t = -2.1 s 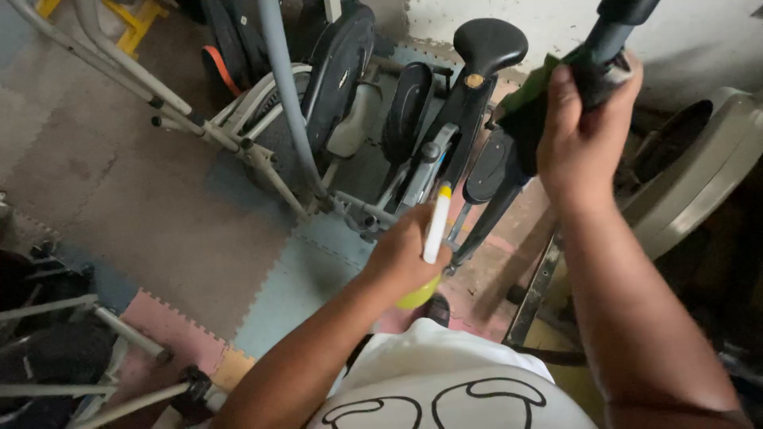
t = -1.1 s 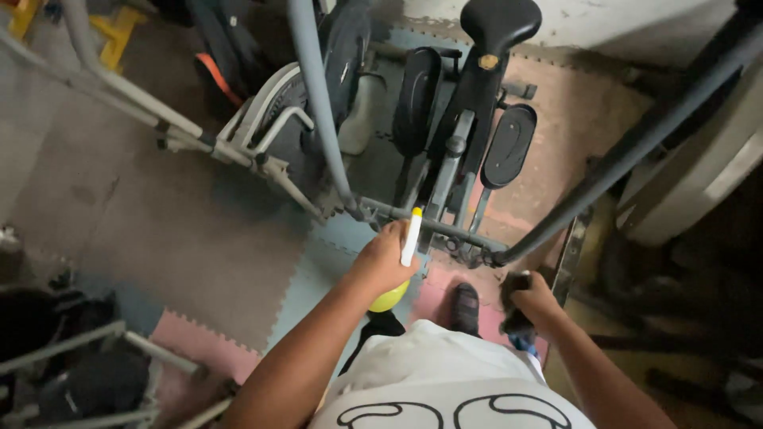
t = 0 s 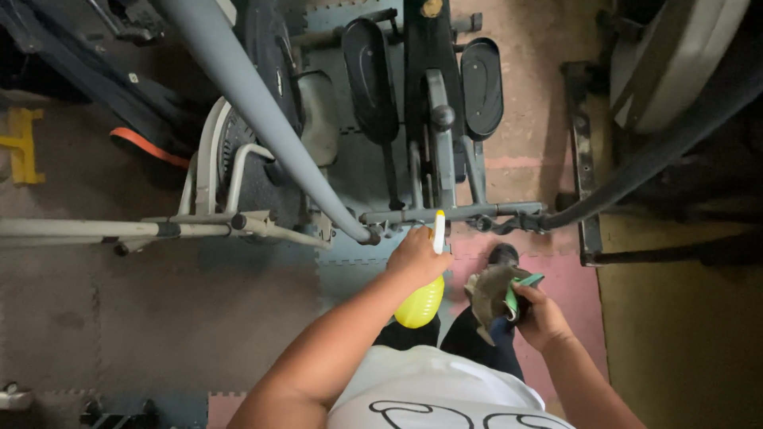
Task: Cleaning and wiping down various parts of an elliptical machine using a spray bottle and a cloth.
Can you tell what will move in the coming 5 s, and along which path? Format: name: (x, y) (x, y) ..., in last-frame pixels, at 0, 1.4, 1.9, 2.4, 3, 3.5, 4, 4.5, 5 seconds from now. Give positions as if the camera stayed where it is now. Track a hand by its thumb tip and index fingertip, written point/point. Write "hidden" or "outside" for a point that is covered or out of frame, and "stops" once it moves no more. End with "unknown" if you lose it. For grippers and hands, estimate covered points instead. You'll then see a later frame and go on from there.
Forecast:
yellow spray bottle with white trigger head: (426, 279) (409, 244) (411, 244) (409, 240) (408, 238) (409, 235) (409, 235) (419, 238) (413, 246)
dirty dark and green cloth: (501, 298) (438, 186) (444, 202) (442, 184) (452, 218) (474, 174) (474, 213) (460, 197) (463, 175)
left hand: (447, 255)/(431, 241) (421, 240)/(407, 207) (423, 241)/(409, 208) (418, 237)/(407, 208) (421, 234)/(409, 205) (421, 232)/(413, 208) (418, 230)/(409, 205) (431, 234)/(421, 205) (426, 243)/(416, 213)
right hand: (519, 286)/(509, 281) (422, 206)/(420, 176) (438, 240)/(430, 211) (433, 221)/(426, 198) (453, 265)/(435, 240) (469, 202)/(467, 189) (483, 231)/(471, 221) (464, 224)/(460, 198) (457, 195)/(454, 174)

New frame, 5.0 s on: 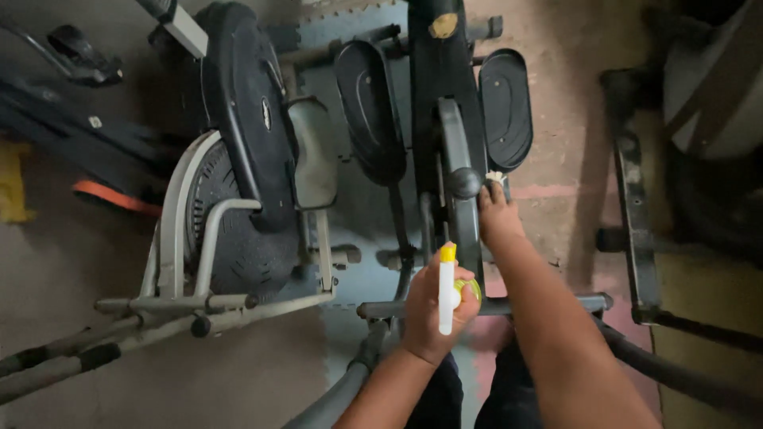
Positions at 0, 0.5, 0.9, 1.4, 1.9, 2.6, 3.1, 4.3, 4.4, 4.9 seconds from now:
yellow spray bottle with white trigger head: (453, 292) (442, 265) (440, 259) (429, 268) (436, 273) (439, 265) (438, 271) (426, 293) stops
dirty dark and green cloth: (495, 186) (483, 181) (501, 209) (509, 200) (480, 175) (483, 197) (515, 224) (439, 208) (435, 206) (433, 239)
left hand: (468, 288)/(458, 248) (465, 278)/(454, 242) (449, 252)/(445, 227) (445, 261)/(442, 251) (447, 261)/(448, 254) (451, 255)/(448, 246) (447, 254)/(442, 242) (430, 287)/(419, 257) (431, 286)/(419, 257) (431, 277)/(413, 253)
right hand: (487, 210)/(484, 185) (475, 201)/(478, 175) (495, 231)/(502, 202) (505, 222)/(532, 191) (463, 181)/(504, 159) (464, 218)/(506, 192) (523, 225)/(514, 218) (432, 240)/(432, 203) (433, 237)/(429, 203) (450, 263)/(439, 232)

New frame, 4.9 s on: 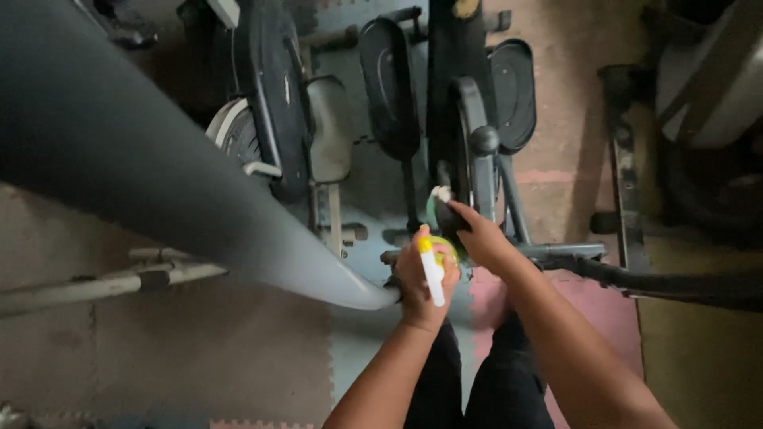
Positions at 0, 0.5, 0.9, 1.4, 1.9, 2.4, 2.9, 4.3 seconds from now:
yellow spray bottle with white trigger head: (436, 261) (436, 254) (425, 256) (437, 257) (453, 280) (463, 332) (470, 341) (494, 355)
dirty dark and green cloth: (446, 211) (544, 229) (483, 242) (536, 229) (529, 241) (479, 238) (462, 242) (438, 236)
left hand: (444, 250)/(427, 228) (449, 250)/(442, 237) (435, 250)/(427, 233) (453, 250)/(443, 240) (466, 277)/(457, 245) (469, 313)/(465, 286) (477, 337)/(471, 298) (498, 331)/(479, 298)
right hand: (462, 234)/(451, 204) (535, 251)/(542, 221) (483, 269)/(471, 245) (530, 244)/(530, 229) (535, 261)/(526, 239) (485, 262)/(469, 240) (478, 247)/(452, 230) (450, 246)/(437, 236)

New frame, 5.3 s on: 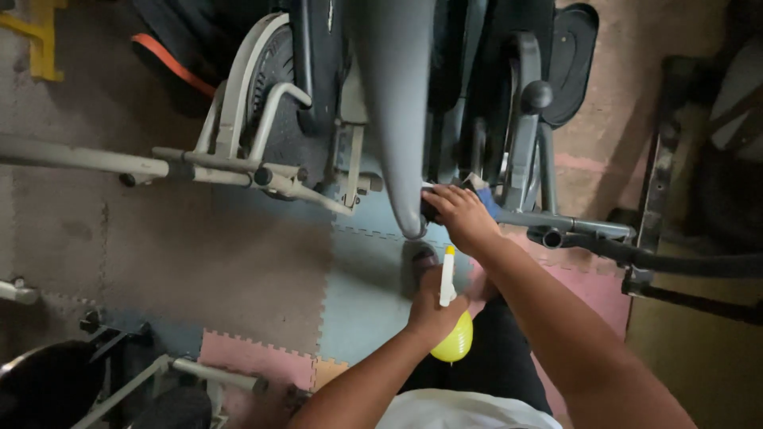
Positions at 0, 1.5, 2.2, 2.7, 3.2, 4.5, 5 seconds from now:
yellow spray bottle with white trigger head: (449, 316) (440, 308) (445, 292) (431, 300) (429, 300) (439, 306) (683, 159)
dirty dark and green cloth: (459, 199) (468, 235) (578, 161) (499, 187) (507, 209) (628, 152) outside
left hand: (463, 297)/(455, 269) (454, 295)/(444, 260) (457, 278)/(449, 248) (445, 288)/(440, 261) (444, 292)/(440, 256) (474, 296)/(485, 221) (746, 121)/outside
right hand: (442, 219)/(429, 196) (488, 212)/(474, 206) (567, 179)/(585, 157) (476, 197)/(503, 161) (508, 238)/(496, 203) (674, 184)/(678, 126) outside

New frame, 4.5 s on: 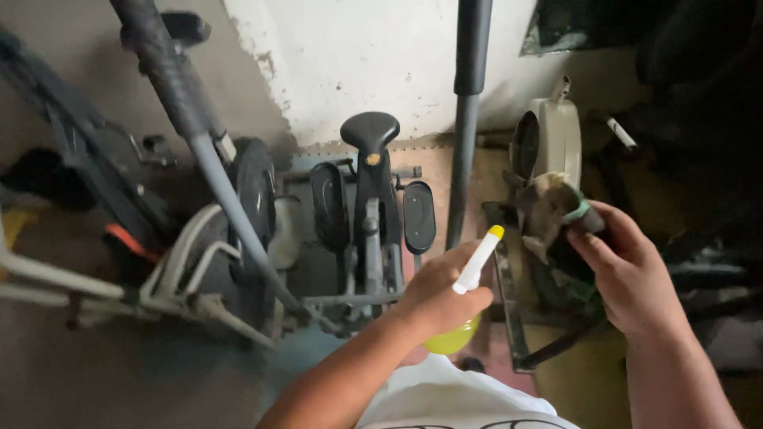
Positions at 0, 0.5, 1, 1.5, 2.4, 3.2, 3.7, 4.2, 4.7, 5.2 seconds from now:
yellow spray bottle with white trigger head: (461, 304) (574, 219) (585, 183) (559, 170) (507, 172) (450, 237) (477, 225) (506, 233) (494, 217) (502, 256)
dirty dark and green cloth: (554, 220) (617, 170) (634, 150) (622, 92) (517, 126) (456, 199) (521, 180) (572, 202) (549, 156) (528, 206)
left hand: (484, 293)/(487, 253) (594, 204)/(565, 138) (594, 172)/(570, 119) (582, 171)/(553, 113) (473, 156)/(497, 143) (458, 225)/(417, 213) (483, 224)/(456, 188) (518, 236)/(495, 189) (495, 216)/(475, 168) (508, 246)/(464, 212)
right hand: (576, 234)/(574, 210) (635, 158)/(614, 147) (648, 140)/(627, 136) (628, 108)/(624, 110) (514, 130)/(519, 122) (465, 204)/(458, 195) (539, 191)/(533, 171) (586, 209)/(577, 192) (556, 154)/(545, 139) (553, 203)/(533, 192)

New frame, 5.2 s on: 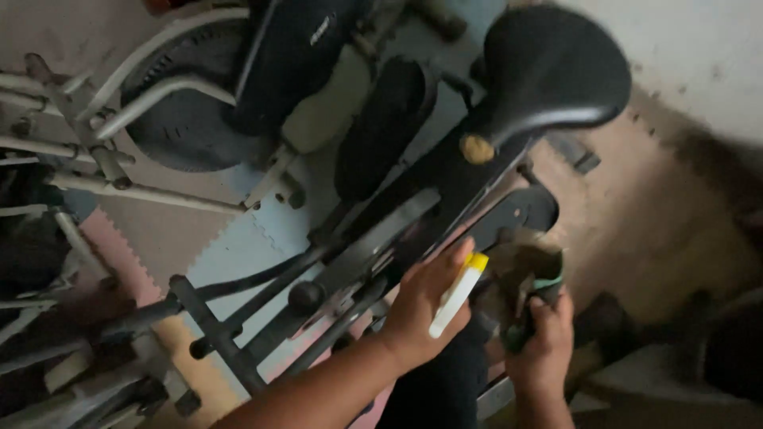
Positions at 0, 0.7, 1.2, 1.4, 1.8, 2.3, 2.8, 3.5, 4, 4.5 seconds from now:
yellow spray bottle with white trigger head: (451, 300) (388, 384) outside (431, 364) (528, 340) (681, 344) (658, 386) (656, 184) outside outside
dirty dark and green cloth: (522, 280) (529, 319) (517, 351) (641, 354) outside outside outside hidden outside outside
left hand: (465, 297)/(465, 242) (410, 399)/(409, 331) outside/(447, 370) (469, 393)/(481, 257) (576, 328)/(534, 183) (748, 334)/(664, 179) (693, 353)/(627, 217) (668, 141)/(550, 81) outside outside
right hand: (539, 301)/(539, 275) (561, 334)/(545, 275) (565, 388)/(533, 322) (693, 369)/(628, 297) outside outside outside unknown

